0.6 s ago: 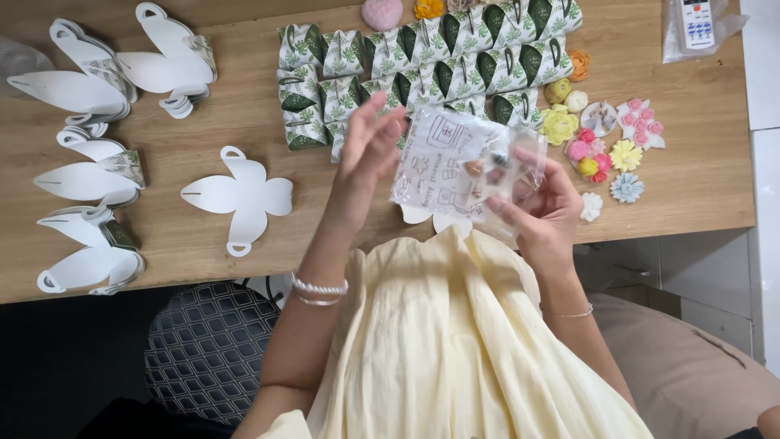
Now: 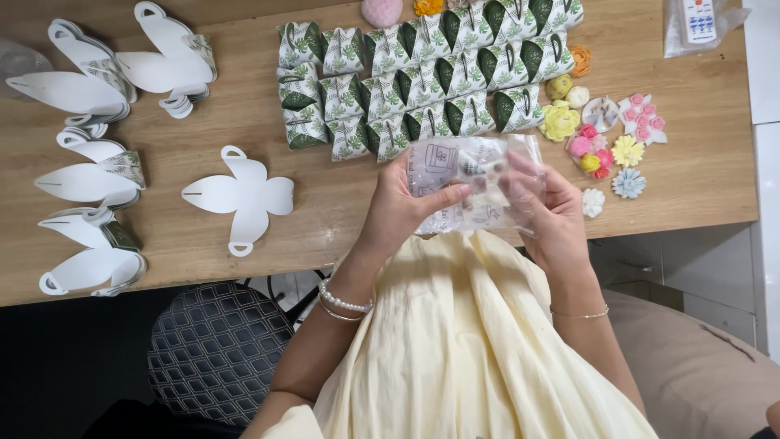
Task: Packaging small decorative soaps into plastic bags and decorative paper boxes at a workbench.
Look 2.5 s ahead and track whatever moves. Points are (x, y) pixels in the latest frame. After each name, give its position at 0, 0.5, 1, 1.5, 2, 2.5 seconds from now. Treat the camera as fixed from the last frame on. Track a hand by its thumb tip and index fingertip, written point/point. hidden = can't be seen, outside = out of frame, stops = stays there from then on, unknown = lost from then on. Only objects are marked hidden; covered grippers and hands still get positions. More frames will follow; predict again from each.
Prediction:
clear plastic bag with printed card and small soaps: (473, 184) (478, 193) (459, 166) (477, 192) (470, 177) (469, 197)
left hand: (464, 189)/(455, 156) (484, 202)/(481, 186) (442, 160)/(450, 150) (465, 177)/(441, 107) (454, 162)/(451, 162) (445, 158)/(434, 118)
right hand: (516, 184)/(514, 156) (492, 189)/(499, 166) (554, 173)/(506, 158) (520, 172)/(538, 134) (513, 169)/(514, 162) (498, 165)/(501, 170)

